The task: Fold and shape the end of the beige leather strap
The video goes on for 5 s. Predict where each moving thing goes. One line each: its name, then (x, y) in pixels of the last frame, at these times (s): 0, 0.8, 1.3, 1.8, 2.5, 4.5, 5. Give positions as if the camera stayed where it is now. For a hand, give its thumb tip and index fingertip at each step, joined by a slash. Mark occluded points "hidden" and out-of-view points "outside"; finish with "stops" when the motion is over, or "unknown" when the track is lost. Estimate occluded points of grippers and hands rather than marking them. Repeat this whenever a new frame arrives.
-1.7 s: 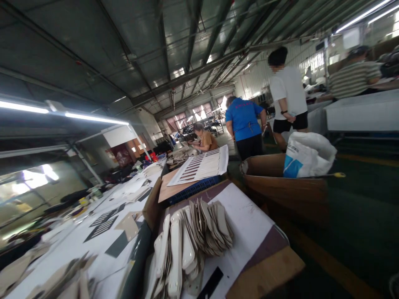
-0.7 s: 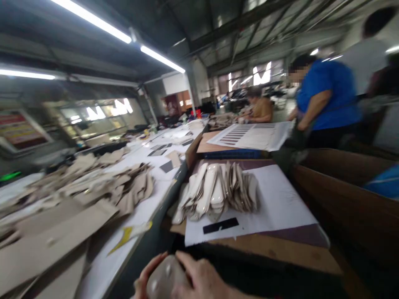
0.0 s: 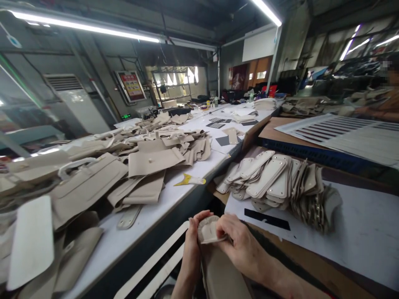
beige leather strap piece with studs: (217, 262) (221, 264) (222, 263) (222, 263) (221, 262) (242, 272) (243, 251)
left hand: (192, 216)/(209, 214) (197, 218)/(209, 217) (199, 217)/(207, 217) (204, 217)/(208, 217) (203, 219)/(207, 217) (229, 274)/(224, 253) (237, 244)/(235, 239)
right hand: (219, 235)/(222, 238) (224, 252)/(229, 255) (228, 243)/(232, 251) (227, 245)/(231, 250) (217, 238)/(220, 229) (248, 246)/(249, 236) (246, 236)/(245, 237)

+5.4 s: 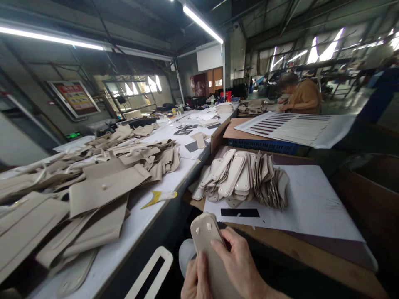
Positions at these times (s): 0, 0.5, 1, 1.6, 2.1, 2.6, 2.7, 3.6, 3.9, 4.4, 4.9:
beige leather strap piece with studs: (211, 256) (210, 253) (196, 251) (193, 278) (195, 283) (188, 288) (187, 289) outside outside outside outside
left hand: (204, 253)/(209, 258) (189, 234)/(192, 222) unknown
right hand: (214, 239)/(216, 247) (211, 251)/(205, 219) (201, 246)/(200, 240) (192, 246)/(197, 239) (185, 245)/(190, 247) (195, 266)/(192, 240) (188, 257)/(183, 232) (188, 279)/(177, 294) (180, 262)/(177, 275) (183, 263)/(176, 271) outside

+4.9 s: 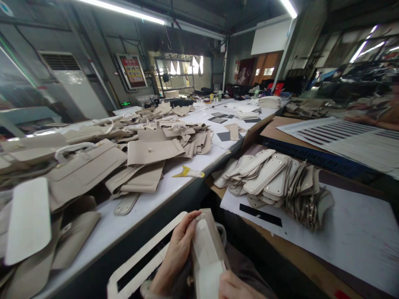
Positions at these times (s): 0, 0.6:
right hand: (222, 288)/outside (213, 231)/(218, 237)

